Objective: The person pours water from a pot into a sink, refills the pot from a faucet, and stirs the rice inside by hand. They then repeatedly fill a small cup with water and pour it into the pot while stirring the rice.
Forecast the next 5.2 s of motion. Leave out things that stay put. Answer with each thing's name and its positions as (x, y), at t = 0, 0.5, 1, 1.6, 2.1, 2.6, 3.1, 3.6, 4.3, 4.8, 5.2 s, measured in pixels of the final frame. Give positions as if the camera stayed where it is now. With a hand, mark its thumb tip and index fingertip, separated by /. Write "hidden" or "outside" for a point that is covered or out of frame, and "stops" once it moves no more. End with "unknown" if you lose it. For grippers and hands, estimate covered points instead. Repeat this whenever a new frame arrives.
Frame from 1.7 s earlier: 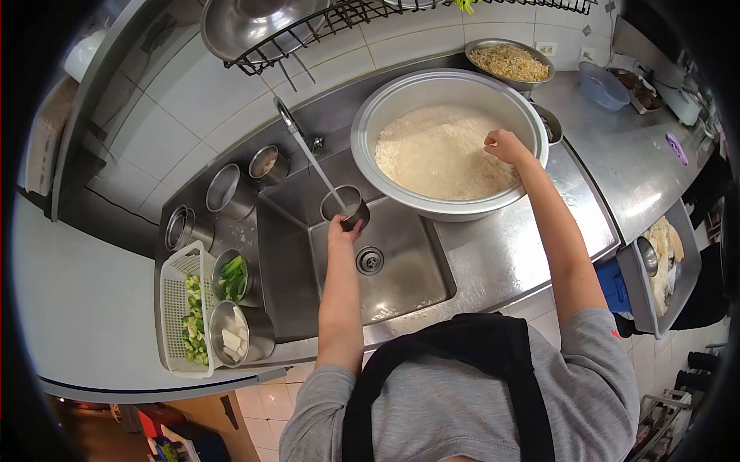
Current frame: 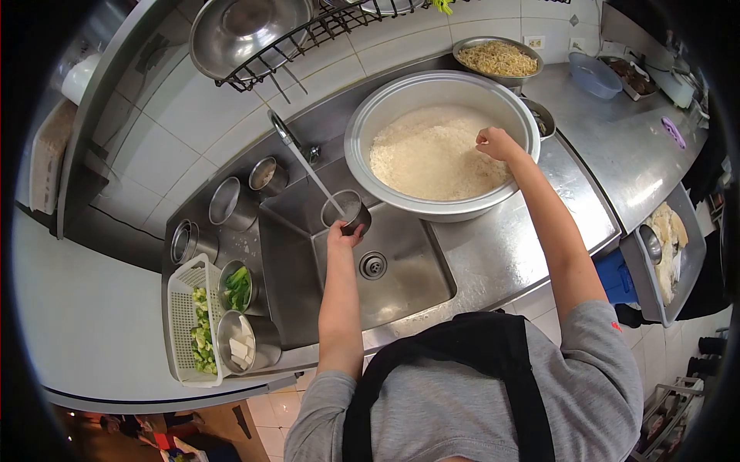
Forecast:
small steel cup: (346, 214) (343, 210) (342, 209) (341, 206) (340, 205) (330, 195) (322, 186) (322, 188) (320, 133) (357, 119) (327, 200)
left hand: (345, 219)/(347, 222) (341, 217)/(344, 220) (340, 215)/(343, 219) (338, 212)/(341, 215) (337, 211)/(341, 215) (328, 201)/(330, 203) (319, 193)/(321, 196) (320, 194)/(322, 197) (329, 148)/(294, 147) (371, 150)/(325, 117) (326, 209)/(320, 210)

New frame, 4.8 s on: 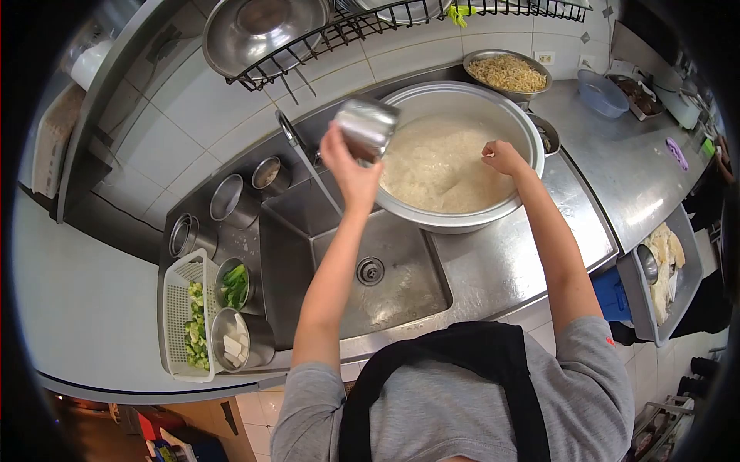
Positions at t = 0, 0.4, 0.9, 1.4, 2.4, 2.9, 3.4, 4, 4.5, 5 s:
small steel cup: (365, 127) (329, 204) (330, 212) (334, 206) (337, 198) (335, 195) (335, 199) (331, 200) (331, 201) (323, 191)
left hand: (377, 158)/(334, 122) (328, 213)/(321, 213) (324, 218)/(326, 217) (331, 214)/(333, 217) (334, 210)/(336, 212) (329, 203)/(334, 205) (331, 205)/(337, 209) (327, 203)/(331, 209) (327, 205)/(331, 212) (320, 197)/(323, 202)
right hand: (485, 159)/(486, 154) (477, 160)/(478, 153) (443, 238)/(459, 225) (434, 230)/(454, 221) (392, 198)/(389, 192) (490, 210)/(484, 207) (457, 198)/(453, 187) (459, 204)/(460, 194) stops

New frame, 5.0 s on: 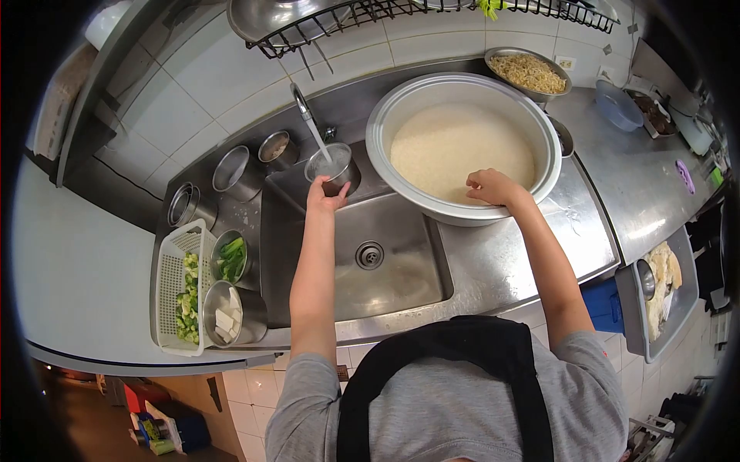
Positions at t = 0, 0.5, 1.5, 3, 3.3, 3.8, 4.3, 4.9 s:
small steel cup: (332, 169) (323, 152) (324, 152) (332, 180) (351, 201) (348, 199) (346, 192) (347, 189)
left hand: (329, 174)/(330, 180) (318, 157)/(323, 166) (318, 158)/(321, 165) (337, 188)/(317, 197) (348, 201)/(348, 207) (343, 198)/(345, 206) (343, 192)/(344, 200) (344, 191)/(345, 197)

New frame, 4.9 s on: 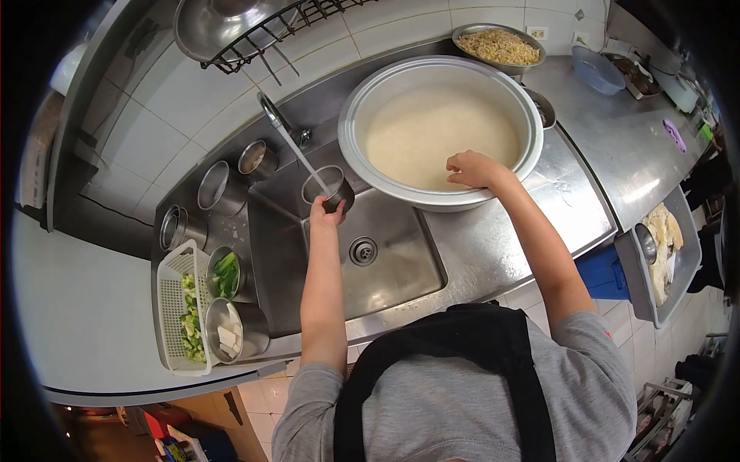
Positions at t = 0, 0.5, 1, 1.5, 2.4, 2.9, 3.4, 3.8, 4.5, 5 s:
small steel cup: (328, 189) (327, 186) (326, 185) (323, 185) (325, 190) (316, 180) (310, 171) (309, 171) (303, 131) (348, 66)
left hand: (326, 193)/(328, 198) (324, 190)/(326, 196) (322, 188)/(325, 194) (320, 188)/(322, 194) (322, 194)/(325, 200) (313, 184)/(317, 190) (306, 175)/(310, 182) (306, 176)/(308, 180) (301, 139)/(299, 139) (360, 89)/(305, 71)

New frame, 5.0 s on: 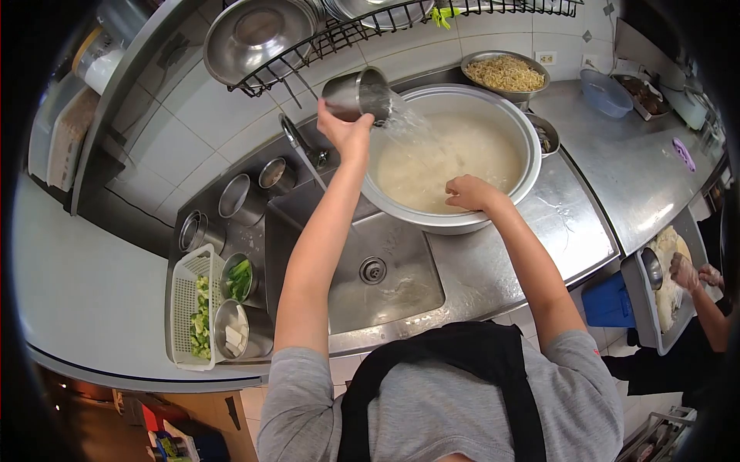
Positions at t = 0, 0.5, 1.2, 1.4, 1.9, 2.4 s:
small steel cup: (356, 96) (315, 104) (341, 214) (338, 209) (335, 204) (335, 203)
left hand: (367, 117)/(318, 99) (336, 132)/(286, 117) (337, 215)/(341, 221) (335, 212)/(338, 215) (332, 207)/(336, 210) (332, 205)/(335, 210)

